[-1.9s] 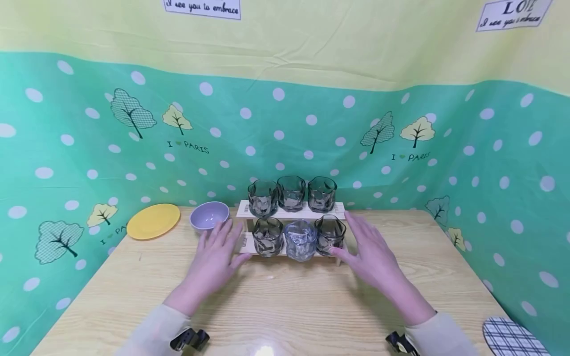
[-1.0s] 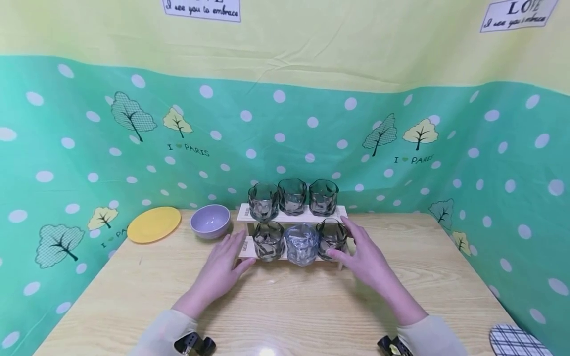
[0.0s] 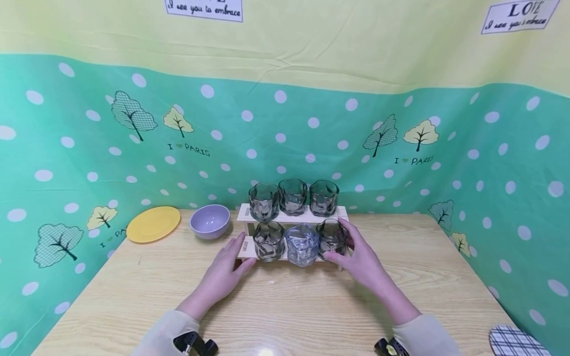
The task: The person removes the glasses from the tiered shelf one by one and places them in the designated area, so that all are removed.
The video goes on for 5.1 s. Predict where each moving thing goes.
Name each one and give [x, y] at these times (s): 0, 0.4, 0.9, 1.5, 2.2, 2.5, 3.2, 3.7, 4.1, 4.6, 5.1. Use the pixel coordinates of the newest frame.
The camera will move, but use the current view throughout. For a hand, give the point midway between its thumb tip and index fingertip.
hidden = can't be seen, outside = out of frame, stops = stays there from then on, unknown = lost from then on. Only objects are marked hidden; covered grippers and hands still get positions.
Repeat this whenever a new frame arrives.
smoky gray glass: [332, 240] [332, 240] [332, 241] [337, 240] [349, 235] [358, 231] [371, 224] [374, 222] [370, 224] [368, 228] [367, 229]
right hand: [330, 236] [330, 236] [330, 236] [334, 237] [346, 232] [356, 227] [370, 218] [374, 216] [372, 219] [369, 223] [368, 226]

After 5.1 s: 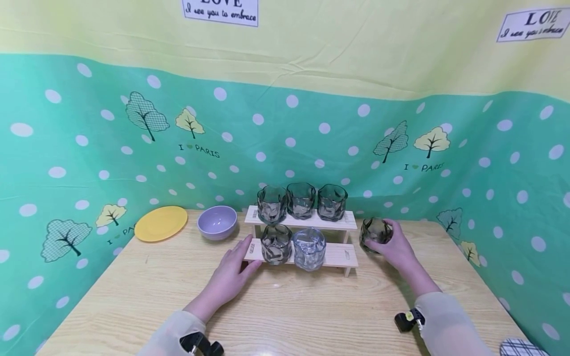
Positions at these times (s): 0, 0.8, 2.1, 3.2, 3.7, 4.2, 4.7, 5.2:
right hand: [376, 232] [376, 233] [365, 224] [313, 237] [307, 244] stops

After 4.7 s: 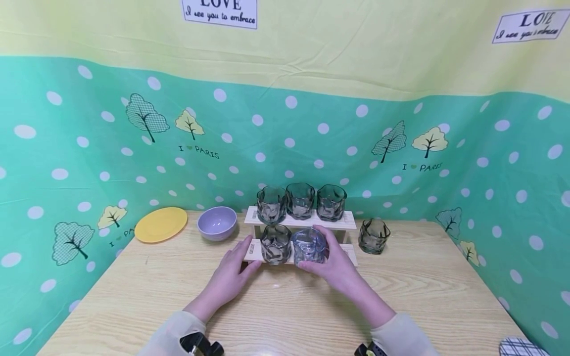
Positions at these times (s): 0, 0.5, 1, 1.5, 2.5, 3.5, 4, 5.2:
clear bluish glass: [310, 247] [310, 248] [311, 248] [318, 245] [368, 239] [409, 235] [412, 235] [405, 238]
right hand: [304, 245] [304, 246] [305, 248] [311, 243] [364, 236] [409, 229] [413, 229] [407, 236]

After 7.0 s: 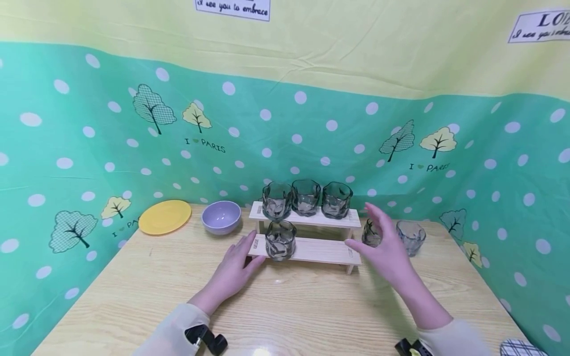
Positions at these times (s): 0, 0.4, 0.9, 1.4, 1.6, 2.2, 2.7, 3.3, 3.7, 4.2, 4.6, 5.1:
smoky gray glass: [281, 240] [281, 240] [281, 240] [281, 240] [281, 240] [281, 240] [281, 240] [281, 241] [282, 240] [288, 244] [298, 244] [330, 244]
right hand: [356, 222] [324, 227] [300, 230] [287, 233] [284, 235] [279, 238] [278, 237] [278, 236] [278, 237] [283, 242] [295, 241] [328, 241]

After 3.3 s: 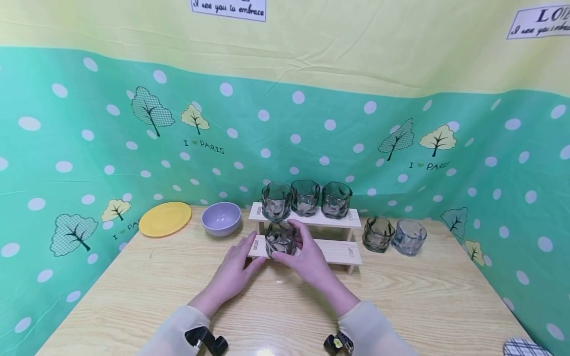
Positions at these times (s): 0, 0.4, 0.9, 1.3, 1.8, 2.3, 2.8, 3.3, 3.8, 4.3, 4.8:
smoky gray glass: [281, 241] [281, 241] [287, 245] [298, 244] [329, 245] [370, 245] [406, 246] [438, 246] [450, 244] [443, 243] [438, 242]
right hand: [277, 237] [278, 238] [282, 242] [294, 241] [327, 241] [370, 241] [408, 243] [441, 241] [458, 238] [450, 238] [442, 238]

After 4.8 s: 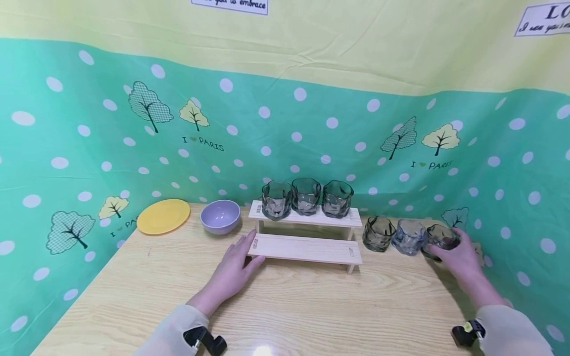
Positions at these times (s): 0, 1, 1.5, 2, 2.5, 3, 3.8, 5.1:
dark green-gray glass: [337, 199] [337, 199] [337, 199] [337, 199] [337, 199] [338, 199] [338, 199] [360, 205]
right hand: [443, 238] [445, 227] [410, 208] [365, 198] [340, 191] [336, 191] [336, 192] [356, 199]

